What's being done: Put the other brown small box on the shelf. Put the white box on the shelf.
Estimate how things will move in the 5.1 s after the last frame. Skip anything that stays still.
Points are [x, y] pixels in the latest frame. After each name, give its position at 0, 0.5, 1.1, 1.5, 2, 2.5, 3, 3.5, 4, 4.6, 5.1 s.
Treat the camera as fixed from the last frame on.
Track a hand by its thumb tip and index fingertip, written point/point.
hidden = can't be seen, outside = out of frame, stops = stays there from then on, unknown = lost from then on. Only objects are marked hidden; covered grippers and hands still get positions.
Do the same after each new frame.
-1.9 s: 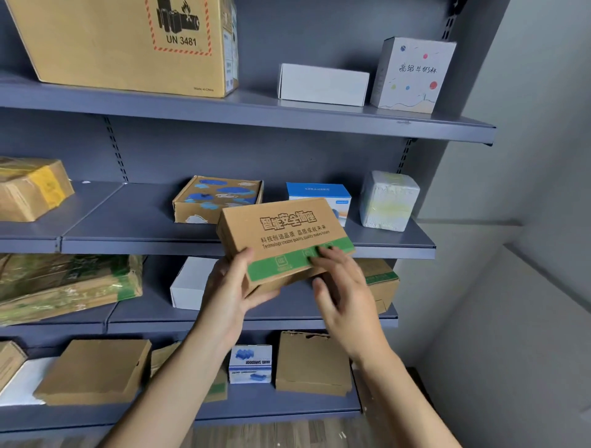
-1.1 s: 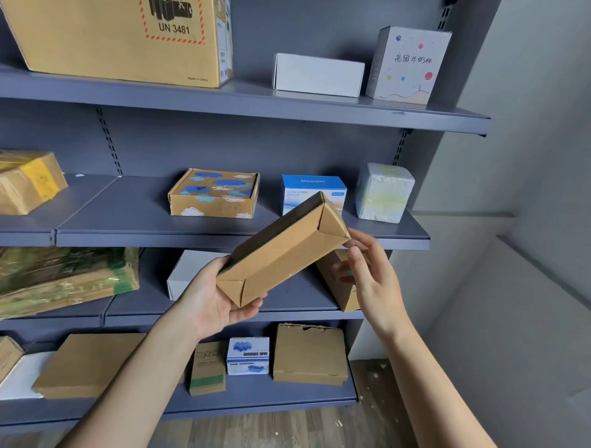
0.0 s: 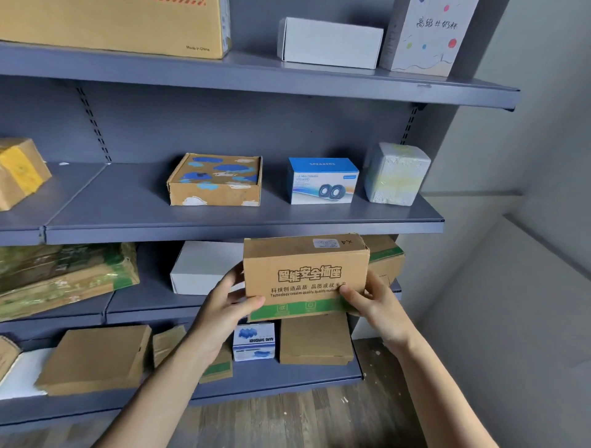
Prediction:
small brown box with green stripe: [306, 277] [300, 285] [298, 273] [297, 263] stops
white ZTE box: [205, 268] [205, 268] [205, 268] [205, 268] [205, 242] [110, 232] [60, 244] [122, 352] outside hidden outside
left hand: [262, 301]/[256, 269] [264, 304]/[259, 295] [276, 286]/[277, 276] [269, 283]/[273, 272] [182, 274]/[171, 264] [165, 282]/[159, 282] [153, 302]/[151, 283] [199, 292]/[198, 312] [197, 295]/[195, 315] [144, 283]/[149, 307] [144, 275]/[147, 287]
right hand: [338, 286]/[341, 274] [332, 286]/[338, 291] [332, 284]/[329, 272] [305, 283]/[300, 268] [244, 287]/[252, 270] [225, 272]/[237, 281] [229, 294]/[241, 279] [257, 285]/[263, 300] [247, 280]/[266, 285] [237, 268]/[241, 288] [244, 279]/[267, 290]

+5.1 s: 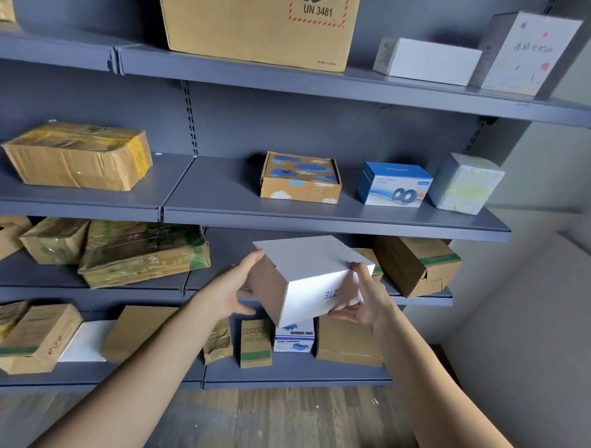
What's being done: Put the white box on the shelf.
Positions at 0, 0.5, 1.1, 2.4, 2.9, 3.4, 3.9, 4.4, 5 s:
white ZTE box: [309, 277] [308, 273] [301, 276] [299, 270] [302, 271] [305, 286] [304, 296] [293, 282] [284, 268]
left hand: [265, 254]/[259, 265] [283, 259]/[274, 275] [256, 244]/[259, 266] [263, 239]/[258, 253] [269, 266]/[266, 267] [265, 297]/[263, 253] [266, 263]/[262, 260] [254, 288]/[250, 254] [253, 268]/[256, 256]
right hand: [345, 265]/[356, 278] [337, 265]/[355, 282] [367, 253]/[349, 269] [314, 311]/[324, 256] [321, 299]/[323, 269] [352, 280]/[347, 272] [369, 263]/[348, 268] [329, 289]/[337, 256] [308, 274]/[308, 257]

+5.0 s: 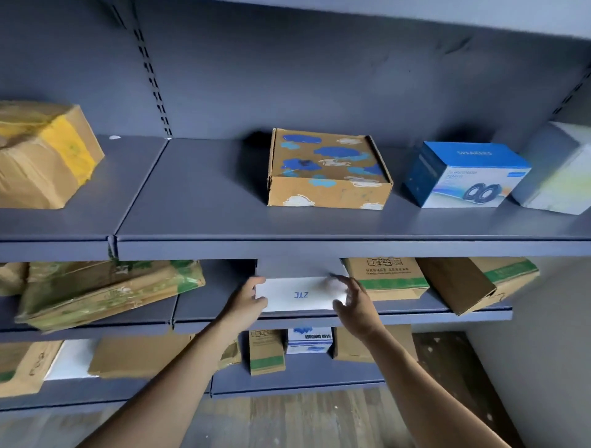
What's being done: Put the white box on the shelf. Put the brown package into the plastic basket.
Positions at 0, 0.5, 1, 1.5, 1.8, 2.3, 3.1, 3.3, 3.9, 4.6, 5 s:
white ZTE box: [300, 285] [299, 280] [300, 270] stops
brown package with green tree print: [109, 292] [109, 292] [109, 292] [109, 292] [114, 277] [129, 276] [118, 315] [121, 325] [108, 404] [72, 393] [31, 403]
left hand: [261, 299]/[263, 278] [254, 306]/[257, 288] [198, 364]/[204, 336] [57, 364]/[59, 340] [11, 306]/[9, 320] [40, 304]/[34, 303] outside outside outside outside outside
right hand: [338, 305]/[335, 278] [314, 307]/[313, 283] [265, 344]/[266, 316] [177, 356]/[181, 329] [129, 361]/[135, 337] [109, 364]/[105, 346] [101, 339]/[157, 350] [69, 346]/[132, 349] [132, 434]/[138, 413] [8, 443]/[98, 386] outside/[6, 381]

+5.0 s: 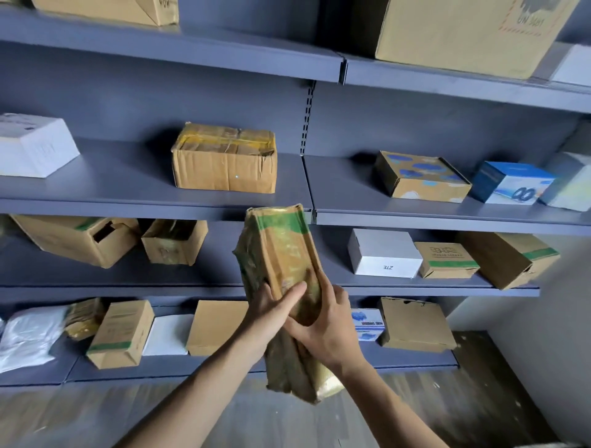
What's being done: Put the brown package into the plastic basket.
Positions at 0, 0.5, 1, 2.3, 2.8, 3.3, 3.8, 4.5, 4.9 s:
brown package with green tree print: [287, 300] [286, 301] [293, 310] [291, 309] [300, 307] [314, 302] [312, 321] [337, 316] [509, 391]
left hand: [304, 279]/[286, 278] [296, 273]/[265, 269] [302, 263]/[262, 282] [266, 278]/[242, 273] [257, 288]/[247, 267] [269, 297]/[256, 271] [279, 277]/[261, 241] [288, 279]/[286, 267] [467, 324]/[437, 306]
right hand: [280, 316]/[319, 268] [291, 309]/[302, 268] [298, 311]/[289, 271] [332, 315]/[341, 310] [348, 303]/[351, 303] [360, 288]/[352, 268] [348, 288]/[331, 256] [390, 293]/[455, 274] [583, 390]/outside

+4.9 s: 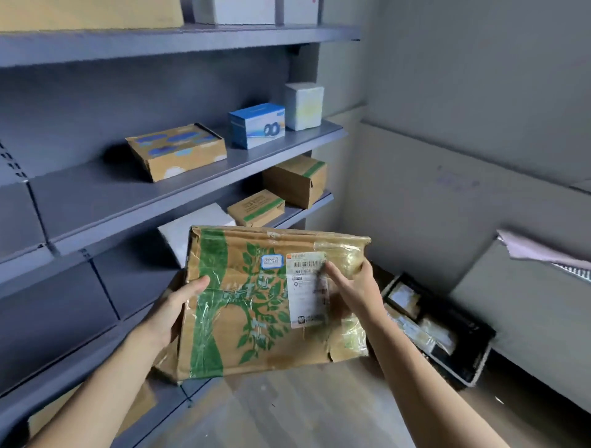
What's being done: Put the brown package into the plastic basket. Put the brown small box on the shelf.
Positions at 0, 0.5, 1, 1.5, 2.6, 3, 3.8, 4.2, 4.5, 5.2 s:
brown package with green tree print: [272, 301] [428, 270] [453, 271] [446, 303] [456, 304] [473, 271] hidden hidden hidden hidden
left hand: [214, 273]/[212, 266] [377, 239]/[370, 250] [426, 242]/[413, 242] [423, 283]/[418, 279] [436, 295]/[432, 287] [429, 254]/[425, 252] [342, 211]/[339, 206] [240, 306]/[231, 298] outside outside
right hand: [323, 262]/[359, 251] [463, 267]/[480, 276] [488, 280]/[504, 293] [473, 311]/[490, 325] [456, 308]/[463, 308] [457, 253]/[462, 254] [362, 201]/[352, 196] [266, 266]/[248, 254] [110, 399]/[86, 372] outside

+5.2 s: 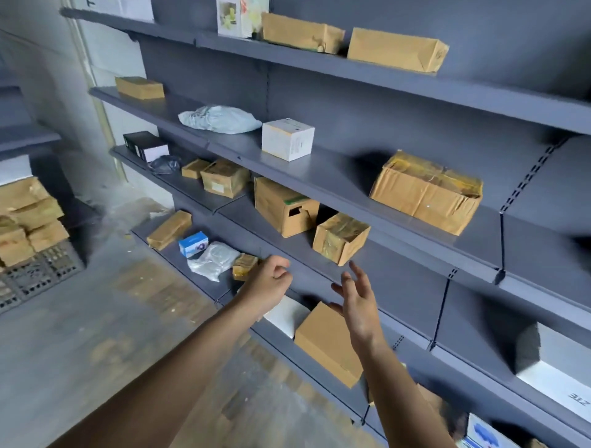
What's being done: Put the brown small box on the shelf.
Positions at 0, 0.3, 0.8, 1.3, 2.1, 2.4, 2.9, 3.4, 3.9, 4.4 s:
small crumpled taped brown box: [341, 238] [341, 238] [341, 238] [330, 250] [330, 260] [328, 250] [309, 231] [305, 237] [302, 236] [302, 244]
left hand: [287, 272]/[290, 264] [285, 248]/[288, 244] [302, 230]/[307, 225] [316, 230]/[317, 230] [306, 258]/[303, 252] [296, 247]/[304, 233] [303, 219]/[297, 222] [282, 223]/[290, 227] [274, 221]/[275, 222] [285, 201]/[290, 222]
right hand: [344, 272]/[348, 259] [337, 252]/[342, 248] [335, 251]/[350, 251] [329, 238]/[332, 248] [343, 258]/[339, 266] [328, 248]/[342, 261] [289, 228]/[320, 227] [321, 238]/[318, 236] [303, 229]/[311, 240] [308, 236]/[304, 237]

